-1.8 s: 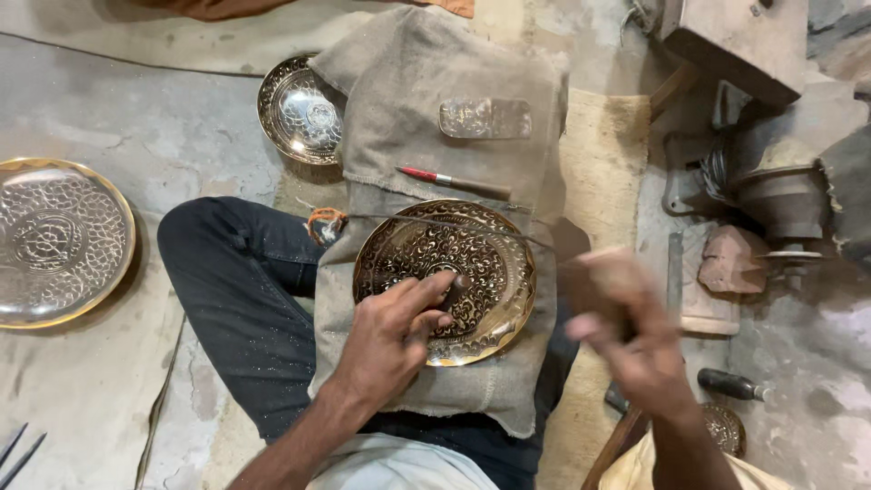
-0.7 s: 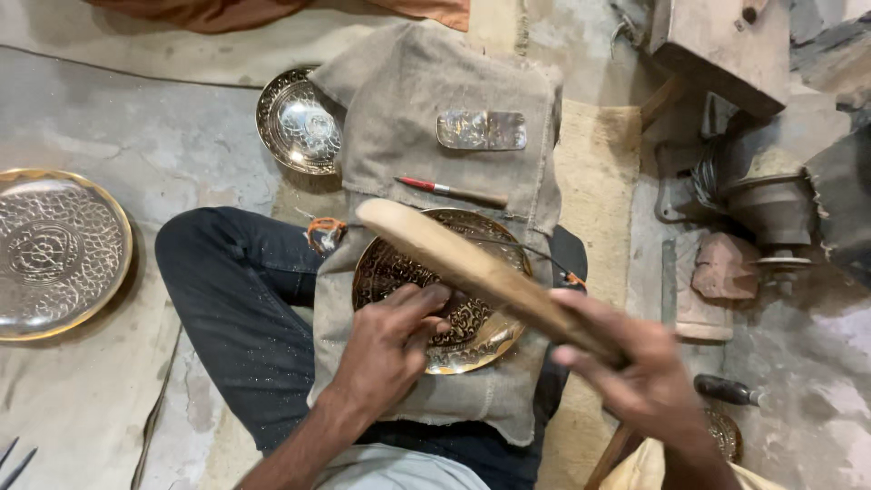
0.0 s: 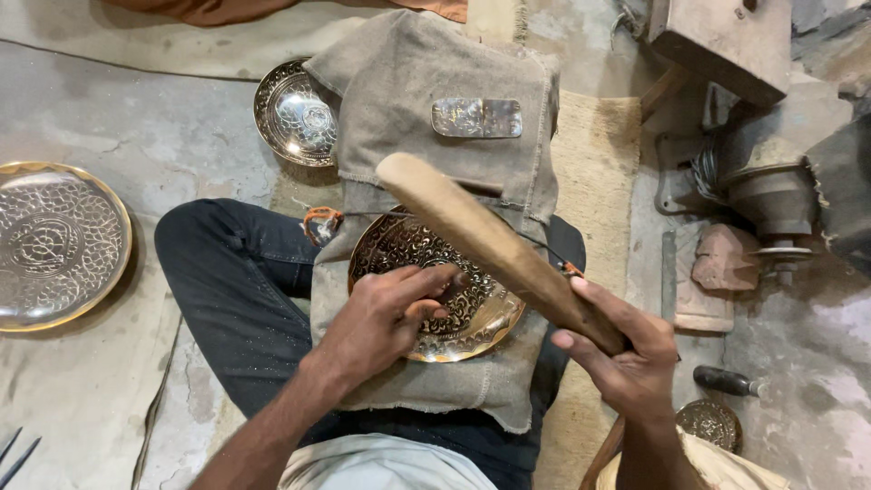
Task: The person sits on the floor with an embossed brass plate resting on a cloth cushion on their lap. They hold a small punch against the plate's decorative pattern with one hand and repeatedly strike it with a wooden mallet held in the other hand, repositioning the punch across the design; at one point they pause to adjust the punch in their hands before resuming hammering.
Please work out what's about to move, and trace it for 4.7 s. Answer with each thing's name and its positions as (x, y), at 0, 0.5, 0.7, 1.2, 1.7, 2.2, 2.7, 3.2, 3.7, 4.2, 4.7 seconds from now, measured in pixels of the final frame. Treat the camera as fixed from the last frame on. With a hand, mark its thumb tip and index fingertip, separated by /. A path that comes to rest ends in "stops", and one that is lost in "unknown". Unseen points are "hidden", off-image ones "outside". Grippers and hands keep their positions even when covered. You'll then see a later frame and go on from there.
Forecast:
wooden mallet stick: (501, 253) (583, 189) (521, 230) (500, 249) (517, 241) (542, 237) (463, 253) (469, 253) (477, 246) (486, 230) (476, 273)
small metal punch: (459, 280) (462, 276) (462, 276) (459, 276) (460, 276) (423, 260) (421, 275) (422, 277) (434, 271) (445, 272) (436, 285)
left hand: (435, 304)/(458, 266) (439, 304)/(459, 265) (442, 305)/(455, 267) (437, 303)/(454, 270) (438, 297)/(451, 273) (424, 290)/(437, 261) (419, 290)/(434, 268) (422, 290)/(439, 281) (426, 297)/(441, 260) (427, 298)/(440, 263) (429, 301)/(441, 286)
right hand: (557, 340)/(584, 283) (606, 319)/(626, 266) (581, 324)/(601, 273) (556, 338)/(570, 280) (563, 334)/(587, 278) (568, 346)/(606, 288) (539, 325)/(545, 266) (542, 321)/(538, 258) (553, 313)/(551, 260) (558, 321)/(563, 253) (550, 346)/(546, 283)

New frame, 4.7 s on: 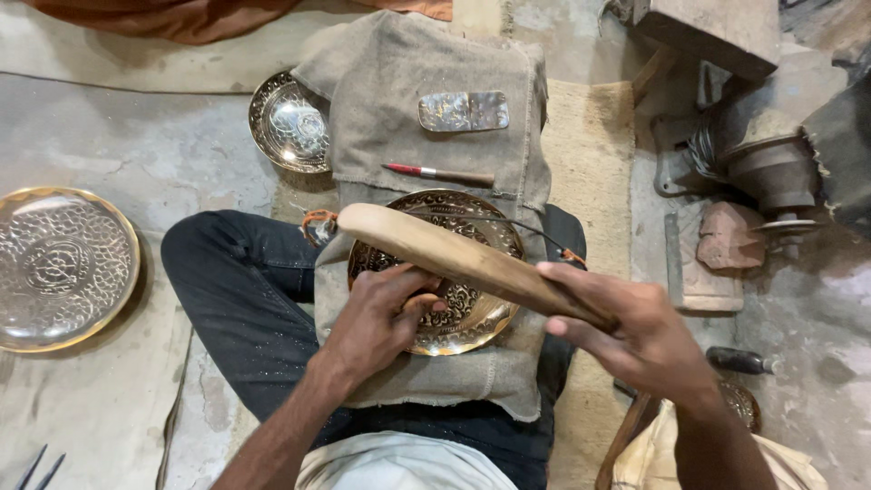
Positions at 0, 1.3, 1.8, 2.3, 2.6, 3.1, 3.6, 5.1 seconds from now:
wooden mallet stick: (476, 265) (474, 247) (565, 141) (525, 178) (492, 257) (503, 251) (507, 233) (504, 254)
small metal punch: (438, 280) (443, 269) (451, 256) (454, 258) (442, 271) (457, 260) (472, 256) (456, 260)
left hand: (432, 297)/(444, 282) (441, 281)/(448, 273) (432, 283)/(450, 248) (428, 288)/(451, 245) (433, 287)/(448, 266) (438, 283)/(455, 245) (454, 282)/(465, 243) (432, 278)/(464, 260)
right hand: (554, 332)/(547, 270) (561, 314)/(549, 253) (613, 282)/(626, 217) (584, 291)/(593, 225) (569, 327)/(563, 263) (574, 330)/(583, 262) (569, 308)/(571, 258) (565, 325)/(571, 268)

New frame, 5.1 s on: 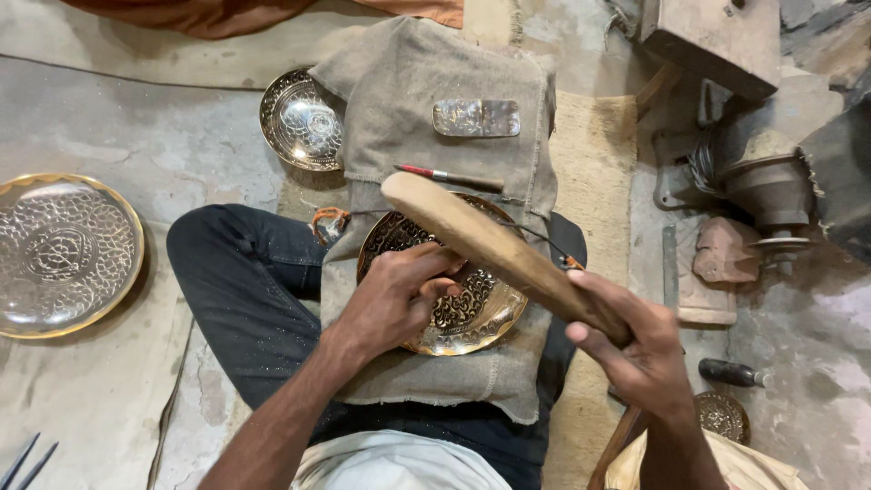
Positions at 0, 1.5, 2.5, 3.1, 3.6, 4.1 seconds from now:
wooden mallet stick: (506, 259) (551, 222) (512, 259) (499, 196) (463, 237) (455, 266)
small metal punch: (459, 263) (479, 258) (468, 265) (440, 277) (423, 279) (416, 294)
left hand: (435, 280)/(467, 264) (430, 279)/(476, 248) (431, 281)/(478, 256) (433, 316)/(439, 263) (427, 310)/(428, 268) (432, 309)/(431, 282)
right hand: (563, 331)/(571, 275) (591, 317)/(617, 262) (555, 338)/(578, 285) (513, 294)/(542, 269) (530, 309)/(537, 242) (537, 315)/(517, 262)

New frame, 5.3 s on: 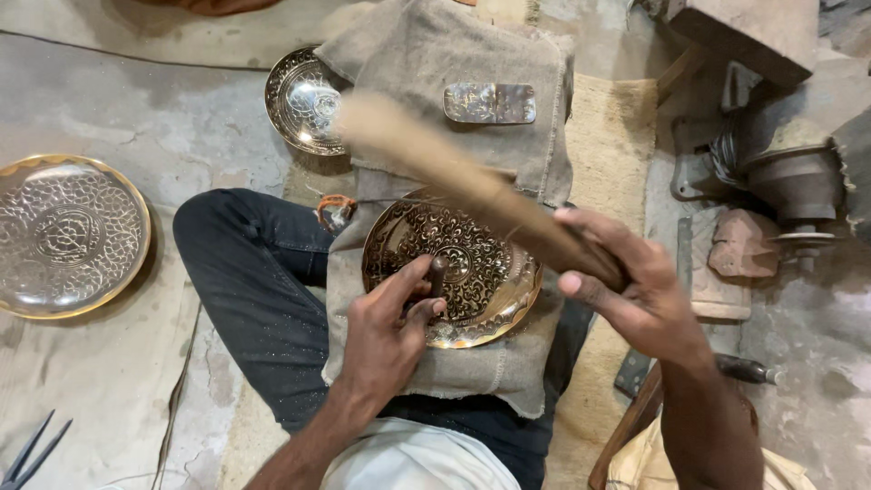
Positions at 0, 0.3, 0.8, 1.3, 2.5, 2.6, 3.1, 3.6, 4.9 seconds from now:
wooden mallet stick: (482, 193) (482, 194) (468, 255) (484, 240) (514, 204) (503, 210) (495, 204) (490, 247) (511, 224)
small metal punch: (435, 268) (440, 266) (429, 280) (436, 279) (451, 268) (448, 267) (453, 259) (454, 262) (462, 262)
left hand: (434, 303)/(432, 261) (432, 302)/(438, 262) (436, 300)/(444, 283) (438, 310)/(443, 273) (440, 295)/(452, 250) (438, 293)/(447, 249) (437, 294)/(449, 253) stops
right hand: (567, 280)/(563, 217) (563, 284)/(547, 238) (555, 313)/(535, 260) (552, 311)/(555, 254) (543, 297)/(572, 253) (540, 301)/(569, 249) (552, 307)/(576, 245) (554, 328)/(552, 276) (567, 320)/(587, 262)

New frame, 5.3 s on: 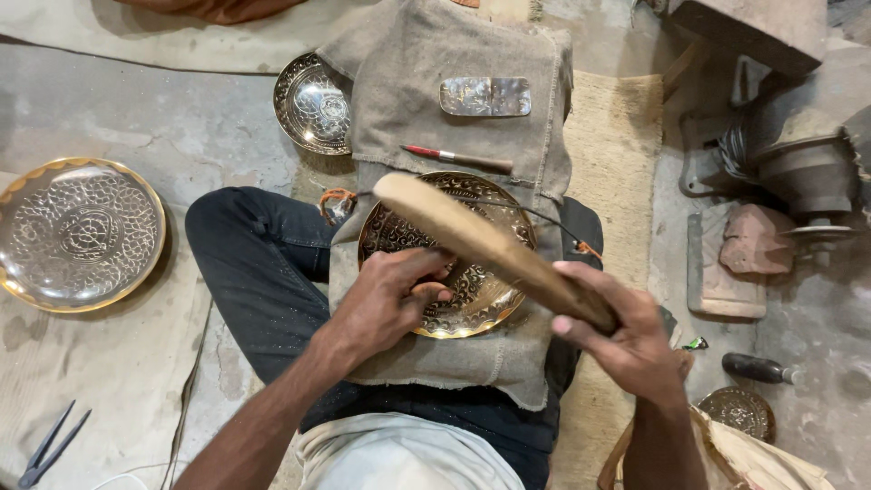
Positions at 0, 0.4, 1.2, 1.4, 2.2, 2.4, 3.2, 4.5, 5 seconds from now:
wooden mallet stick: (495, 252) (497, 257) (540, 177) (479, 237) (476, 233) (529, 227) (534, 240) (555, 176) (523, 201)
left hand: (449, 292)/(463, 246) (448, 291)/(456, 272) (440, 282)/(452, 241) (442, 273)/(449, 257) (440, 278)/(452, 244) (434, 280)/(453, 240) (444, 283)/(456, 242) (426, 281)/(456, 248) (421, 283)/(458, 246)
right hand: (559, 320)/(566, 267) (552, 333)/(558, 276) (589, 282)/(612, 231) (545, 301)/(540, 252) (549, 312)/(546, 256) (572, 294)/(580, 237) (578, 300)/(589, 240) (600, 308)/(630, 257) (578, 320)/(596, 257)

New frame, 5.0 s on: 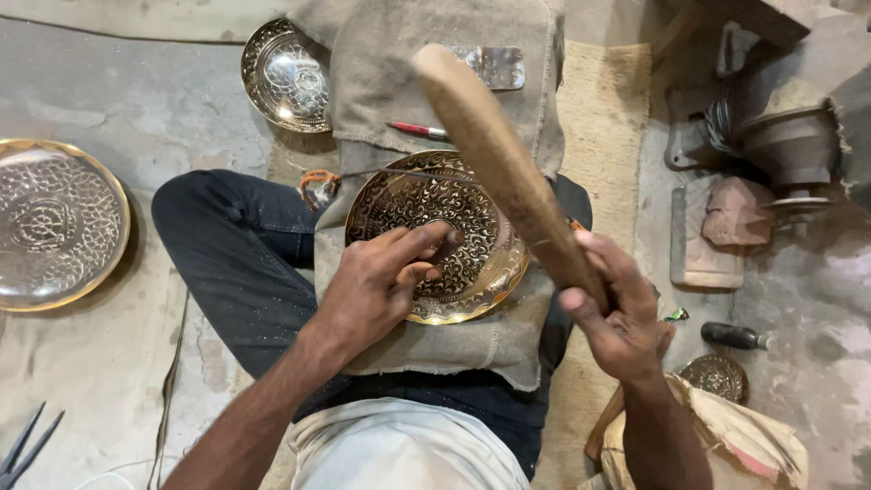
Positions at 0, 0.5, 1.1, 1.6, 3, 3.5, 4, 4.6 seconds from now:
wooden mallet stick: (514, 180) (489, 236) (549, 214) (502, 220) (485, 200) (486, 205) (473, 208) (499, 188)
right hand: (572, 301)/(590, 236) (552, 314)/(553, 262) (571, 303)/(578, 253) (557, 315)/(552, 272) (555, 283)/(564, 232) (545, 281)/(553, 228) (535, 288)/(542, 234) (556, 287)/(579, 231)

